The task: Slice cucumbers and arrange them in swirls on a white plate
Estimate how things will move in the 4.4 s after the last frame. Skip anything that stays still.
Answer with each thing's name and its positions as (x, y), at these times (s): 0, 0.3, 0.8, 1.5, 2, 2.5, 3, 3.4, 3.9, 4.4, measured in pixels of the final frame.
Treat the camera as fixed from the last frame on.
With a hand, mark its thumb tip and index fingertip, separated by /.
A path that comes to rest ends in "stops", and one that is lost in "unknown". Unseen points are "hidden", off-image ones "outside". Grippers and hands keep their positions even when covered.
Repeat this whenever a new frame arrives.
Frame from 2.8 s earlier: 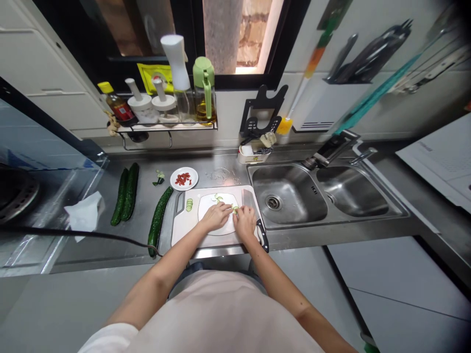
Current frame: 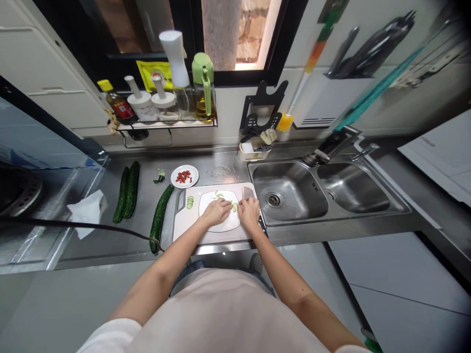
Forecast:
left hand: (230, 211)/(233, 209) (230, 211)/(234, 208) (229, 211)/(234, 208) (228, 208)/(231, 206) (231, 211)/(234, 208) (224, 204)/(227, 201) (189, 209)/(192, 206) (177, 210)/(179, 207) (190, 205)/(186, 202) (191, 205)/(188, 205)
right hand: (239, 205)/(239, 205) (237, 206)/(237, 204) (235, 206)/(237, 203) (241, 204)/(240, 202) (240, 204)/(241, 201) (241, 203)/(242, 201) (253, 206)/(253, 205) (252, 214)/(251, 214) (251, 214)/(250, 214) (247, 215)/(246, 215)

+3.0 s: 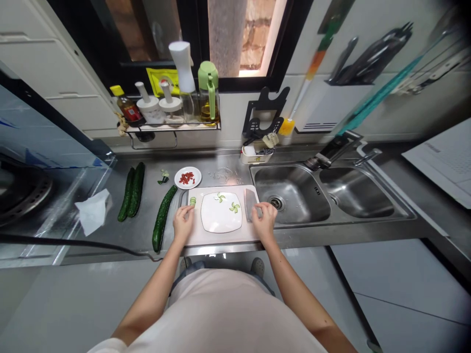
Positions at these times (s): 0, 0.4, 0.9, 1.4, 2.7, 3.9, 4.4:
thin cucumber slice: hidden hidden (193, 204) (193, 204) (202, 198) (211, 197) (212, 197)
left hand: (192, 210)/(194, 207) (180, 210)/(182, 207) (193, 205)/(189, 202) (193, 206)/(191, 205) (206, 202)/(202, 194) (206, 194)/(211, 203) (211, 198)/(209, 199)
right hand: (255, 208)/(254, 207) (254, 215)/(253, 215) (252, 216)/(252, 216) (249, 216)/(248, 216) (210, 197)/(204, 196) (215, 196)/(213, 196) (215, 203)/(212, 202)

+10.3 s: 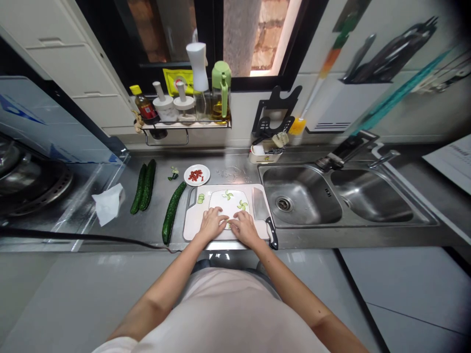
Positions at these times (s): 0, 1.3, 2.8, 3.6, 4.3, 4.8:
thin cucumber slice: hidden hidden (201, 199) (218, 198) (225, 197) (224, 198)
left hand: (226, 221)/(229, 218) (225, 219)/(226, 216) (201, 202)/(199, 200) (219, 198)/(213, 195) (216, 193)/(220, 196) (223, 198)/(221, 194)
right hand: (231, 225)/(228, 223) (232, 222)/(230, 221) (249, 217)/(245, 216) (233, 197)/(229, 194) (231, 195)/(226, 196) (228, 202)/(224, 201)

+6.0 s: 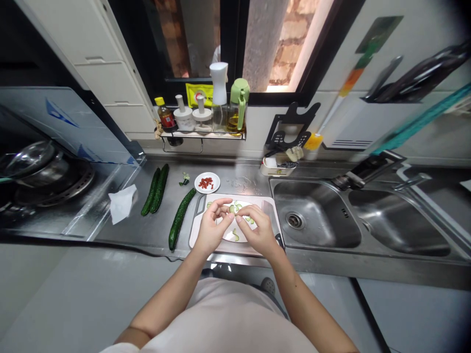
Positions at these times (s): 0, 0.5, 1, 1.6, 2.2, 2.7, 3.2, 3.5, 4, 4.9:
thin cucumber slice: (233, 209) (234, 209) (234, 211) (236, 224) (235, 232) stops
left hand: (237, 214)/(232, 201) (238, 213)/(236, 202) (237, 214)/(233, 206) (238, 226)/(234, 219) (233, 232)/(232, 230) (233, 234)/(233, 232) (234, 234)/(233, 233) (233, 235)/(233, 235) stops
right hand: (238, 217)/(237, 220) (240, 216)/(240, 221) (239, 215)/(240, 220) (239, 222)/(240, 224) (238, 228)/(236, 230) (237, 231)/(236, 232) stops

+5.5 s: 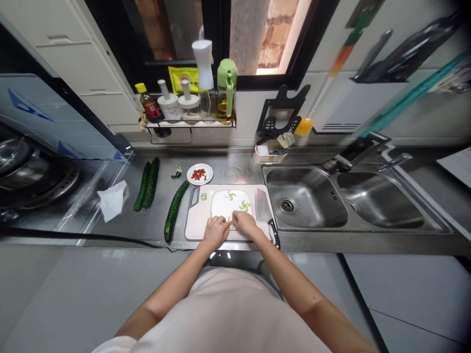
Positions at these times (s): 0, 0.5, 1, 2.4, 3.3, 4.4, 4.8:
thin cucumber slice: (204, 196) (204, 196) (204, 196) (203, 196) (214, 197) (221, 197) (222, 195)
left hand: (228, 227)/(232, 225) (231, 226)/(231, 226) (231, 225)/(231, 226) (204, 197)/(200, 197) (215, 197)/(209, 194) (225, 198)/(219, 192) (218, 192)/(219, 199)
right hand: (234, 220)/(233, 220) (235, 220)/(233, 220) (235, 219)/(234, 220) (241, 216)/(239, 220) (236, 204)/(233, 206) (225, 196)/(224, 199) (227, 195)/(224, 196)

